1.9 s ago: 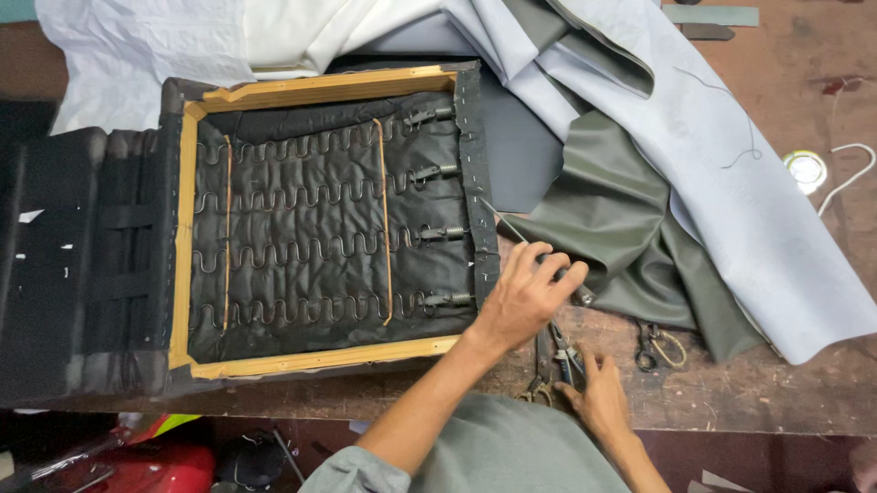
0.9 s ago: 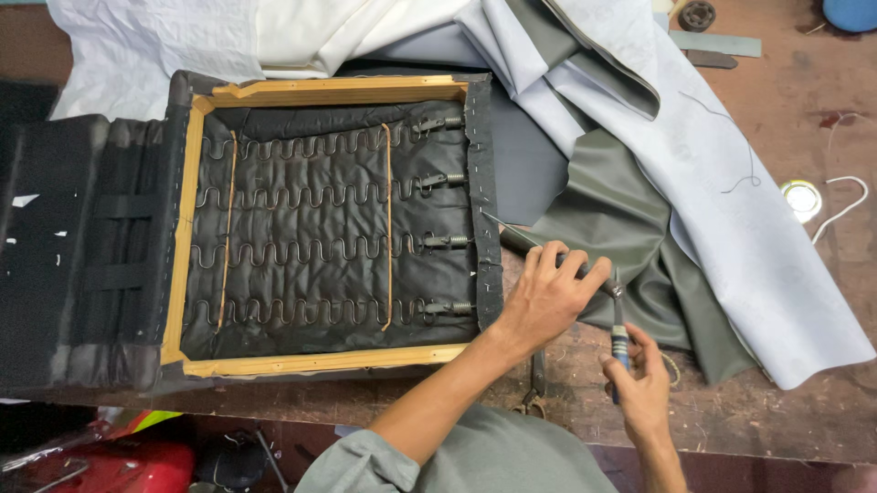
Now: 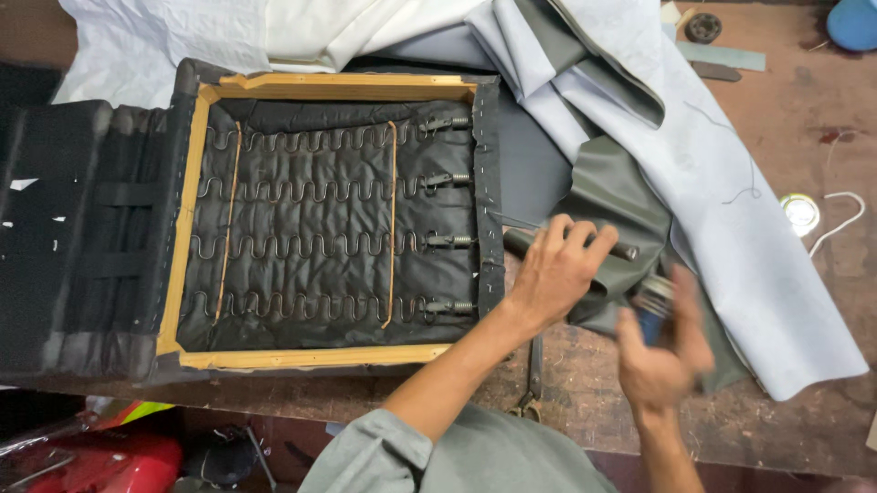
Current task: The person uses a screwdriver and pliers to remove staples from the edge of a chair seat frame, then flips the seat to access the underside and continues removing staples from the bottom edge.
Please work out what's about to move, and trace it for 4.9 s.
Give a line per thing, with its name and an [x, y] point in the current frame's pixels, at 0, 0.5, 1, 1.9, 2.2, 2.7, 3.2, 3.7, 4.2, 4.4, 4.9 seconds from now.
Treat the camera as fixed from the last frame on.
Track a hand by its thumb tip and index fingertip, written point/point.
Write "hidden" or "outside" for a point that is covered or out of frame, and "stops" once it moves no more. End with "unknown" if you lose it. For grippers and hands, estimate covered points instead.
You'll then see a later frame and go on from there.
long screwdriver with dark handle: [562, 234] [555, 252] [562, 251] [569, 234] [562, 236] [631, 220] [361, 238] [372, 255] [373, 256] [374, 259] [384, 259]
blue-handled needle-nose pliers: [654, 299] [677, 317] [689, 340] [669, 306] [699, 327] [610, 341] [539, 231] [526, 219] [545, 245] [550, 250] [560, 251]
left hand: [588, 255]/[609, 229] [602, 278]/[626, 272] [598, 278]/[620, 273] [603, 255]/[630, 246] [607, 257]/[624, 249] [670, 230]/[685, 204] [405, 216]/[395, 202] [413, 233]/[404, 223] [414, 237]/[405, 230] [414, 237]/[405, 228] [415, 233]/[411, 227]
right hand: [629, 314]/[673, 277] [651, 338]/[702, 303] [658, 361]/[709, 325] [649, 304]/[692, 278] [673, 334]/[712, 313] [591, 347]/[594, 339] [551, 252]/[542, 232] [552, 225]/[552, 225] [536, 263]/[546, 260] [537, 264]/[553, 259] [541, 262]/[555, 255]

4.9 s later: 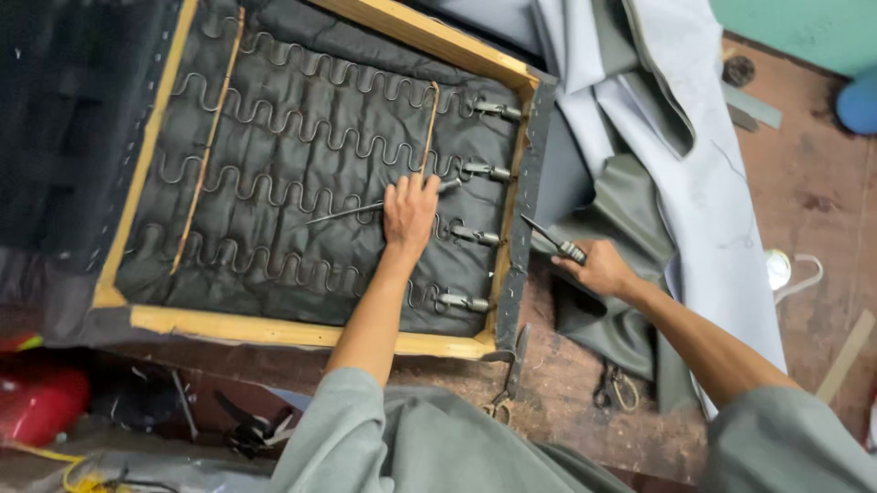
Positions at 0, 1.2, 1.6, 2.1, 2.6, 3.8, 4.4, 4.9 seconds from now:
long screwdriver with dark handle: [384, 204] [281, 163] stops
blue-handled needle-nose pliers: [570, 251] [555, 261] [557, 262] [556, 258] [570, 246] [558, 296] [557, 293] [552, 308]
left hand: [427, 185]/[426, 178] [341, 147]/[329, 133] stops
right hand: [550, 257]/[562, 252] [538, 272]/[555, 281] [549, 282]/[548, 282] [540, 267]/[556, 271] [558, 261]/[579, 269] [543, 318]/[545, 304] [534, 301]/[536, 289] [541, 333]/[538, 300]

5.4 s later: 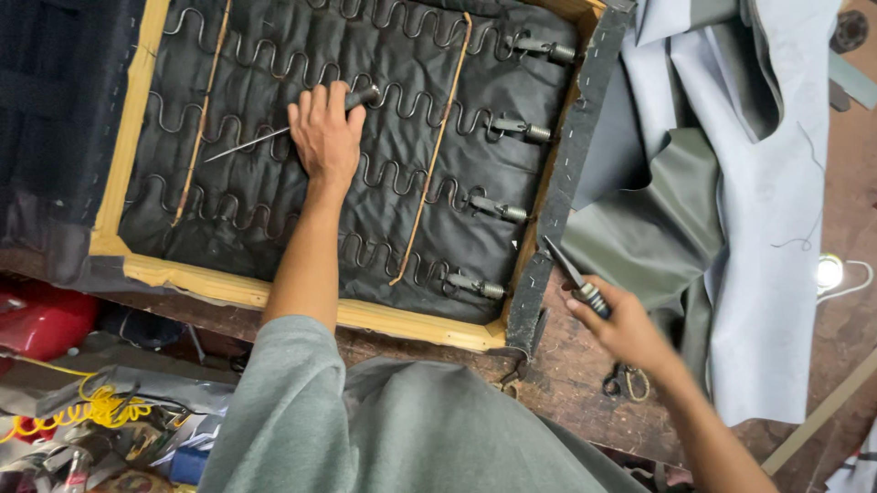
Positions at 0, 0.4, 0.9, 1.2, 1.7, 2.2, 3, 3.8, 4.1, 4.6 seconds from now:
blue-handled needle-nose pliers: [588, 293] [567, 288] [563, 307] [596, 311] [665, 376] [571, 319] [566, 335] [569, 331] [571, 324] [570, 332]
right hand: [569, 307]/[570, 299] [555, 292]/[561, 271] [538, 313]/[545, 288] [581, 328]/[593, 295] [621, 377]/[625, 352] [556, 339]/[562, 307] [545, 338]/[549, 333] [555, 351]/[554, 341] [555, 323]/[562, 308] [570, 345]/[568, 307]

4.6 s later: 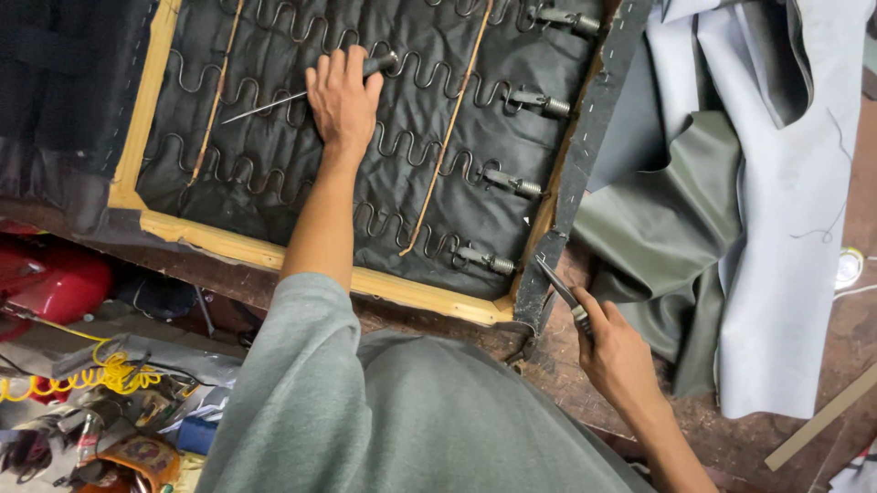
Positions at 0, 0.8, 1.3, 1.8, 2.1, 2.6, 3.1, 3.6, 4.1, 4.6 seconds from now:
blue-handled needle-nose pliers: [578, 314] [571, 329] [600, 368] [583, 328] [568, 323] [562, 326] [575, 322] [580, 311] [591, 350] [598, 363]
right hand: [579, 326]/[578, 289] [589, 335]/[562, 329] [589, 394]/[585, 365] [568, 351]/[569, 310] [552, 334]/[562, 313] [557, 331]/[562, 304] [572, 333]/[579, 296] [566, 324]/[574, 303] [606, 354]/[575, 350] [589, 383]/[599, 354]

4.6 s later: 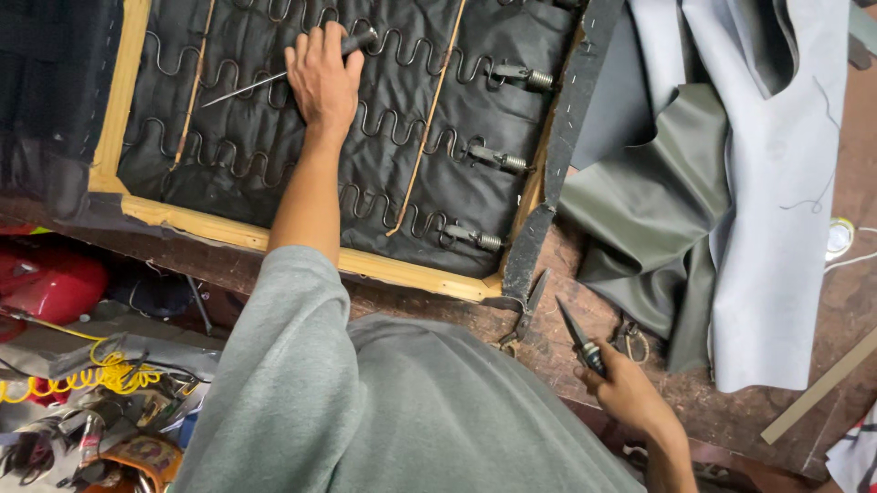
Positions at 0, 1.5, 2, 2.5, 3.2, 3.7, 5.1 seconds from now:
long screwdriver with dark handle: [288, 73] [291, 77] hidden hidden [475, 148] [431, 304] [424, 301]
blue-handled needle-nose pliers: [588, 351] [566, 290] [564, 307] [545, 328] [576, 362] [571, 367] [570, 347]
right hand: [578, 370]/[588, 342] [583, 308]/[567, 267] [552, 323]/[552, 314] [574, 330]/[553, 341] [549, 367]/[549, 347] [544, 378]/[548, 352] [551, 369]/[523, 351]

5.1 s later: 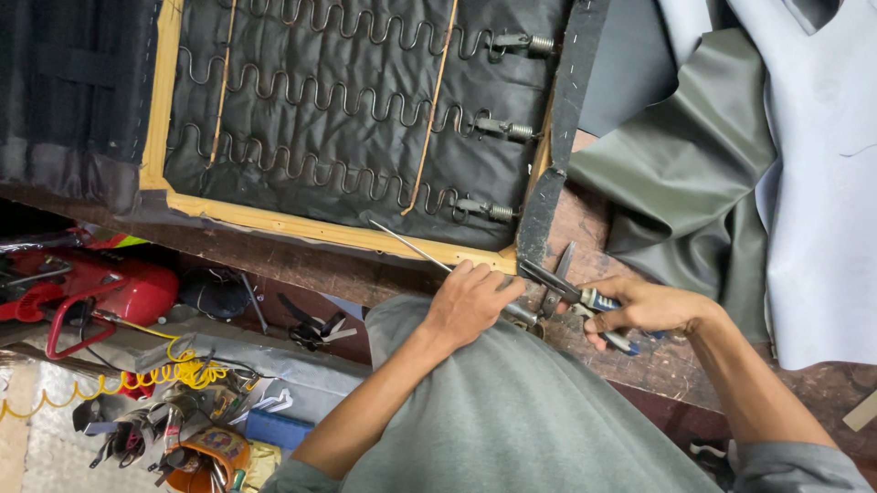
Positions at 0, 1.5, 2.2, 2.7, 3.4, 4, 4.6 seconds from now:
long screwdriver with dark handle: [451, 271] [458, 276] [484, 299] [449, 299] [453, 281] [649, 197] [605, 212]
blue-handled needle-nose pliers: [598, 303] [609, 337] [613, 319] [613, 319] [613, 319] [613, 319] hidden
wooden chair seat frame with springs and black upholstery: [363, 68] [363, 68] [363, 68] [363, 68] [363, 68] [363, 68] outside
left hand: [499, 296]/[517, 285] [512, 308]/[522, 279] [532, 309]/[540, 257] [501, 306]/[522, 268] [512, 299]/[522, 264] [637, 269]/[678, 246] [558, 246]/[574, 184]
right hand: [588, 329]/[559, 314] [590, 334]/[598, 326] [585, 267]/[593, 248] [557, 226]/[562, 206] [533, 216]/[528, 214] [638, 220]/[611, 200] [590, 239]/[587, 221]

